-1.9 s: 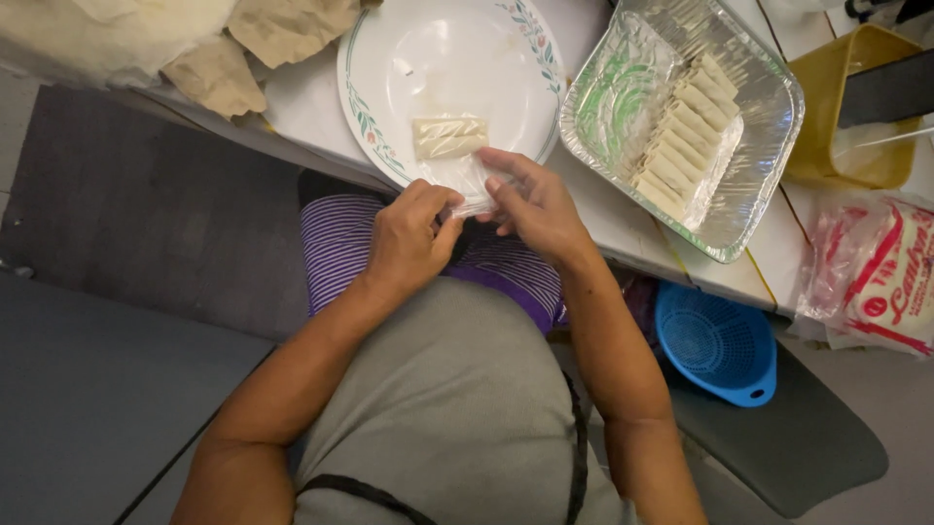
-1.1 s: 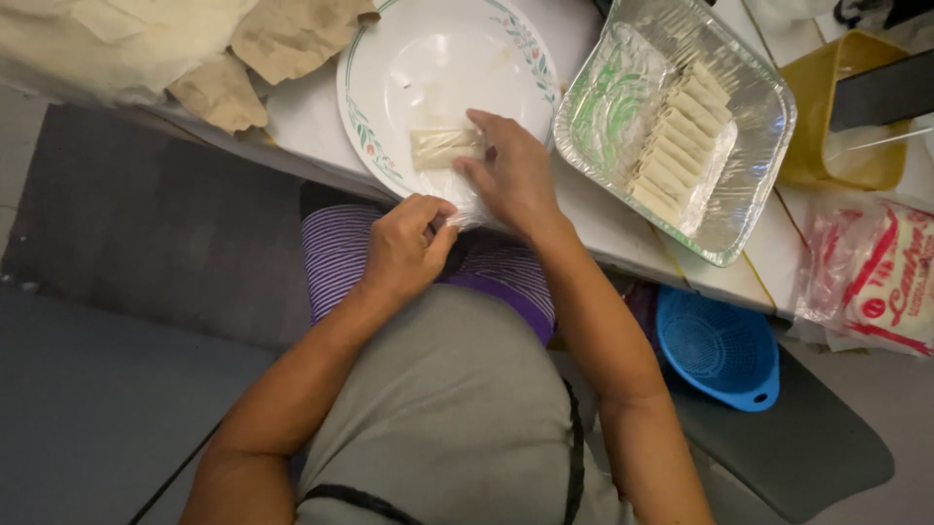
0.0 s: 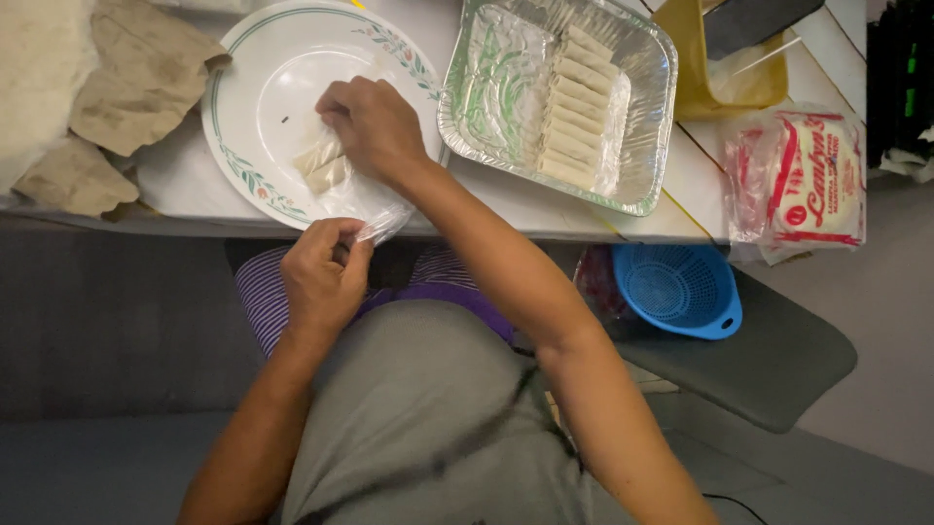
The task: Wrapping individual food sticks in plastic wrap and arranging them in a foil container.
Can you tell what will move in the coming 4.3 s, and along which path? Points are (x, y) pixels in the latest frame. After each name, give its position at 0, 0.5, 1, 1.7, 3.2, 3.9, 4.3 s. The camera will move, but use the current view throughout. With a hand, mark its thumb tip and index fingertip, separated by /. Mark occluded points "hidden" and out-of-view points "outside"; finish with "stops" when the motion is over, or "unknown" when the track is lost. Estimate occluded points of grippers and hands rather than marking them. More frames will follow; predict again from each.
clear plastic bag with spring rolls: (340, 179) (345, 176) (352, 174) (358, 179) stops
right hand: (330, 112)/(322, 112) (380, 195)/(372, 173) (669, 82)/(671, 58) (643, 83)/(623, 60) (636, 57)/(623, 53) (626, 60)/(616, 48) (633, 50)/(626, 42)

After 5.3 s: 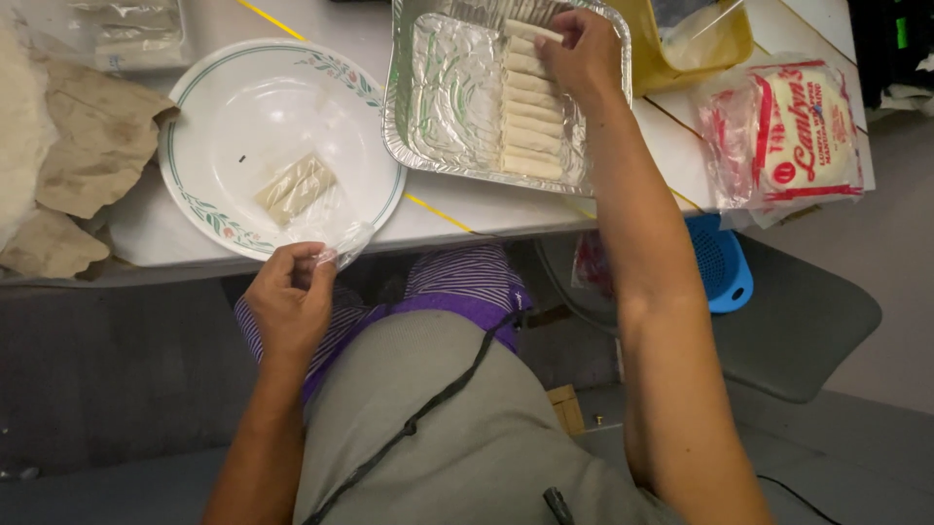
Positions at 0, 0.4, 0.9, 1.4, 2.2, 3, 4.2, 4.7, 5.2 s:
pale spring roll: (533, 32) (536, 30) (533, 46) (533, 47) (405, 257) (371, 259) (358, 251) (364, 256) (369, 261)
left hand: (327, 258)/(323, 249) (325, 259)/(323, 251) (328, 255)/(326, 252) (329, 258)/(325, 255) (326, 251)/(317, 247) (329, 254)/(321, 248) (314, 247)/(308, 243) (338, 266)/(333, 261) (338, 271)/(336, 265)
right hand: (539, 42)/(552, 28) (543, 36)/(550, 30) (537, 55)/(547, 52) (533, 58)/(541, 47) (415, 272)/(411, 235) (377, 272)/(379, 235) (365, 266)/(370, 229) (367, 264)/(377, 241) (369, 259)/(378, 242)

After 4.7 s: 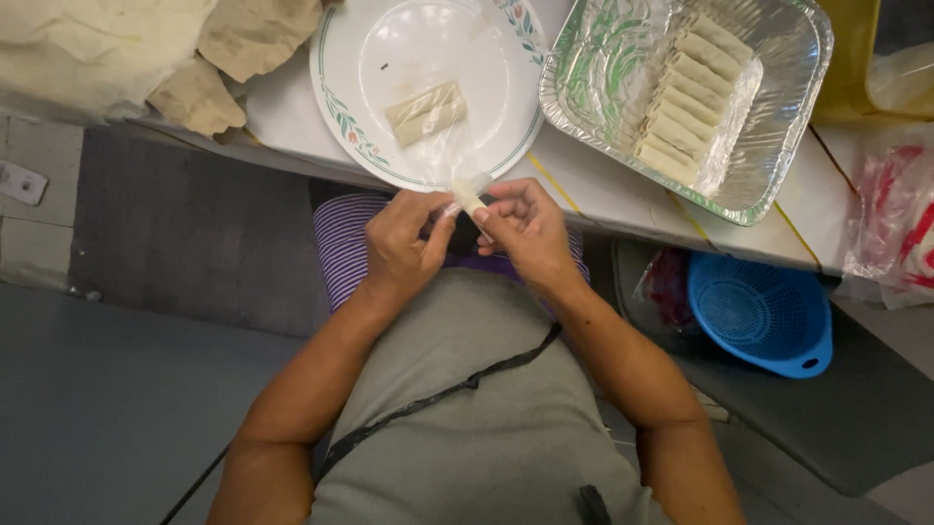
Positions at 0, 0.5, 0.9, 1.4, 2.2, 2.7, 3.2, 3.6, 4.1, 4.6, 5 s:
pale spring roll: (471, 203) (474, 209) (489, 218) (478, 221) (468, 220) (483, 203) (476, 211) (497, 213) (495, 206) (488, 201) (480, 198)
left hand: (456, 206)/(454, 198) (455, 210)/(454, 204) (446, 212)/(444, 204) (438, 208)/(429, 197) (448, 205)/(445, 200) (456, 211)/(451, 208) (462, 194)/(456, 192) (477, 210)/(472, 205) (480, 214)/(478, 211) stops
right hand: (477, 212)/(490, 192) (479, 208)/(490, 193) (498, 209)/(496, 206) (488, 215)/(484, 211) (466, 230)/(468, 216) (491, 210)/(494, 199) (478, 226)/(489, 169) (500, 225)/(514, 182) (504, 211)/(500, 197) (498, 202)/(498, 174) (490, 203)/(488, 178)

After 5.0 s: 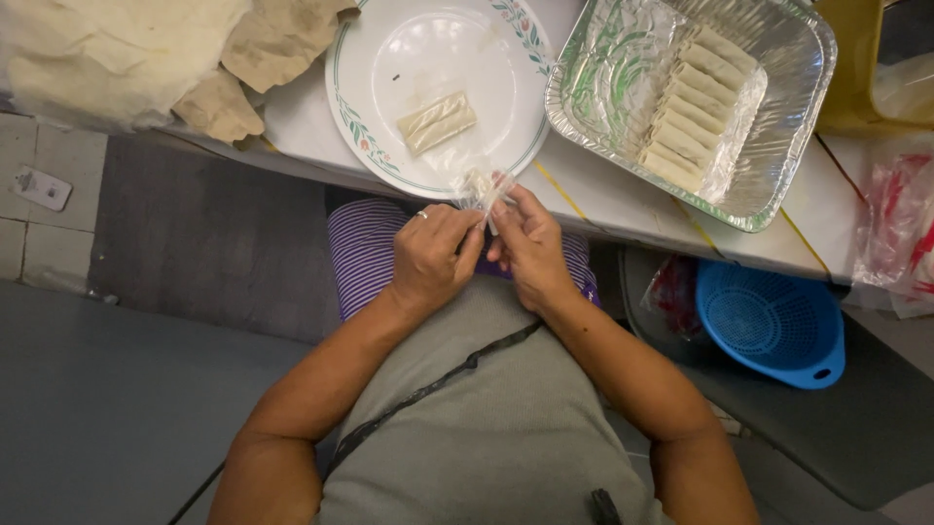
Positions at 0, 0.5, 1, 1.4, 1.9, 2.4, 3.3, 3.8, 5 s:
pale spring roll: (486, 203) (495, 218) (481, 213) (482, 219) (482, 201) (478, 186) (466, 180) (454, 181) (452, 182)
left hand: (480, 221)/(481, 218) (473, 221)/(466, 209) (469, 226)/(466, 225) (467, 226)/(468, 223) (466, 224)/(467, 221) (468, 221)/(470, 218) (465, 225)/(467, 222) stops
right hand: (496, 207)/(494, 183) (510, 213)/(493, 184) (493, 214)/(486, 187) (494, 221)/(479, 202) (488, 232)/(484, 194) (485, 218)/(489, 188) (470, 216)/(482, 202) (465, 214)/(465, 212) (469, 207)/(457, 174)

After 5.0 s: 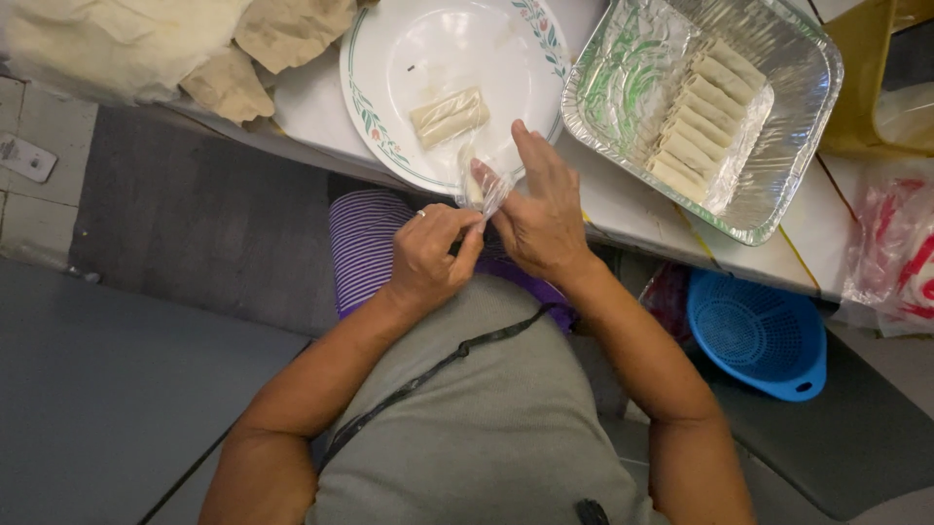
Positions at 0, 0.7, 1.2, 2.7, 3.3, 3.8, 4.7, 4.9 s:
right hand: (483, 201)/(474, 168) (493, 175)/(481, 165) (475, 186)/(464, 163) (480, 168)/(476, 157) (480, 168)/(476, 146) (472, 181)/(465, 160) (463, 188)/(460, 147) (475, 183)/(479, 151)

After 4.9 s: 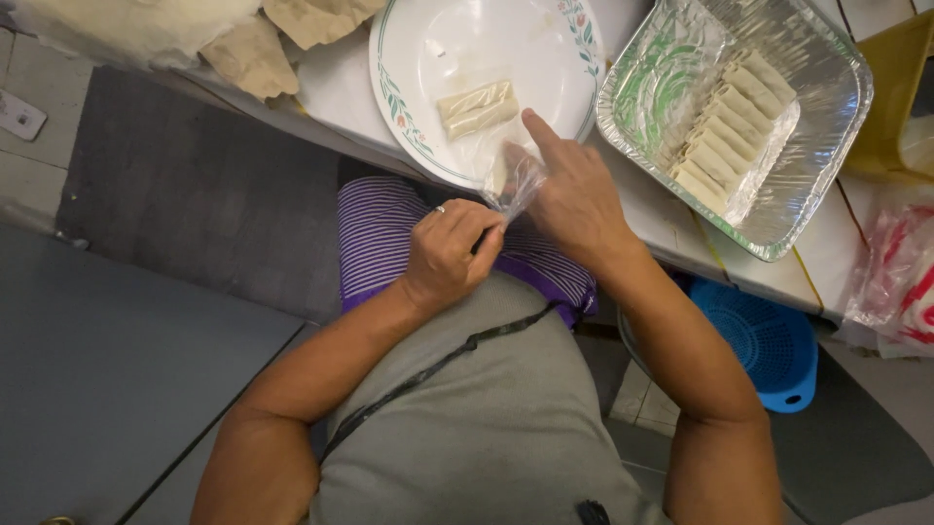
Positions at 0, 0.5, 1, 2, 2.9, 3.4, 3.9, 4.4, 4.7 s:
left hand: (503, 221)/(502, 223) (508, 220)/(504, 221) (499, 209)/(486, 187) (490, 195)/(490, 191) (503, 216)/(508, 208) (516, 233)/(517, 231) stops
right hand: (503, 180)/(510, 148) (539, 171)/(533, 153) (526, 178)/(536, 174) (517, 194)/(522, 185) (500, 201)/(509, 191) (504, 193)/(516, 185) (497, 193)/(503, 194) (505, 189)/(514, 176) (511, 188)/(513, 168)

